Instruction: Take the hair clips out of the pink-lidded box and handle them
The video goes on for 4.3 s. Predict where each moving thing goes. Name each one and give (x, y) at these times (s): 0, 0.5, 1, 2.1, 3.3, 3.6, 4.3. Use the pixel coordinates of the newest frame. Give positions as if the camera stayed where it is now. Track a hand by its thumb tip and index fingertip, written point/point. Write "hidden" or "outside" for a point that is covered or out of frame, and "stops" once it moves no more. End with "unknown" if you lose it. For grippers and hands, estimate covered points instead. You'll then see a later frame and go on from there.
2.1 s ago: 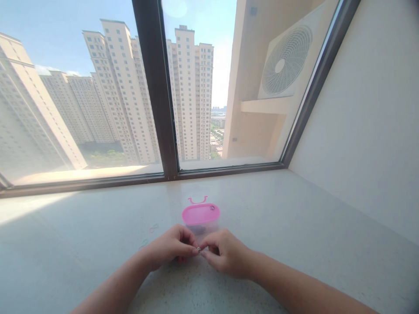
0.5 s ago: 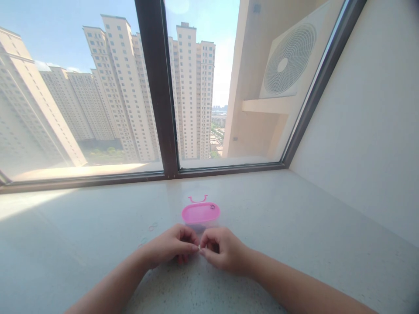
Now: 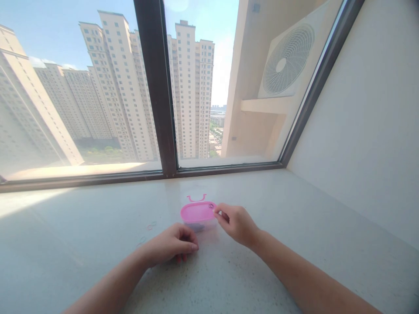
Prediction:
left hand: (199, 250)/(196, 252) (199, 250)/(196, 252) (197, 259)/(195, 260) (141, 239)/(143, 240) (152, 215)/(156, 218) (158, 218)/(158, 222) (160, 217)/(156, 222)
right hand: (218, 215)/(216, 217) (216, 220)/(214, 218) (215, 225)/(211, 220) (208, 242)/(214, 249) (207, 245)/(205, 243) stops

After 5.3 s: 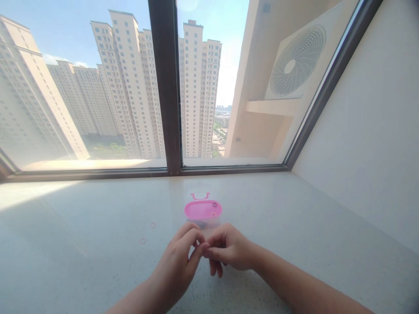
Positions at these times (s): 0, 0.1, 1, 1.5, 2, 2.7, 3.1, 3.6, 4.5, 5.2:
left hand: (205, 243)/(203, 250) (206, 244)/(204, 252) (202, 251)/(201, 250) (202, 252)/(200, 250) (201, 252)/(199, 250) (203, 244)/(199, 246) stops
right hand: (204, 254)/(204, 264) (204, 253)/(204, 263) (208, 252)/(210, 258) (210, 255)/(212, 259) (210, 254)/(211, 258) (208, 251)/(209, 258) (207, 252)/(208, 258) (206, 252)/(207, 259) (208, 256)/(210, 263) (208, 257)/(211, 264)

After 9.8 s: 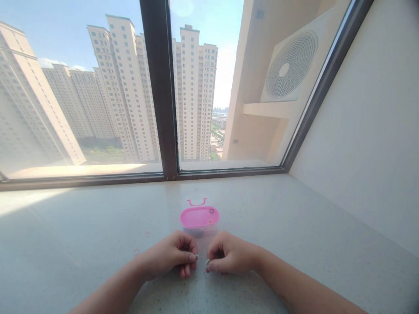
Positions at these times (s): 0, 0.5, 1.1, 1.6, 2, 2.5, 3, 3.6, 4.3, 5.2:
right hand: (209, 273)/(215, 273) (209, 273)/(216, 273) (209, 275)/(215, 275) (206, 270)/(209, 273) stops

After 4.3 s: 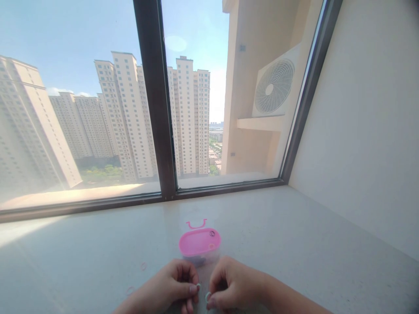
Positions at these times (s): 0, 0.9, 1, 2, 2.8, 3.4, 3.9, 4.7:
right hand: (210, 311)/(213, 312) (211, 310)/(212, 313) (211, 309)/(212, 313) (209, 309)/(213, 313) (211, 307)/(217, 312) (210, 307)/(213, 312) (210, 304)/(213, 312) (210, 302)/(212, 313)

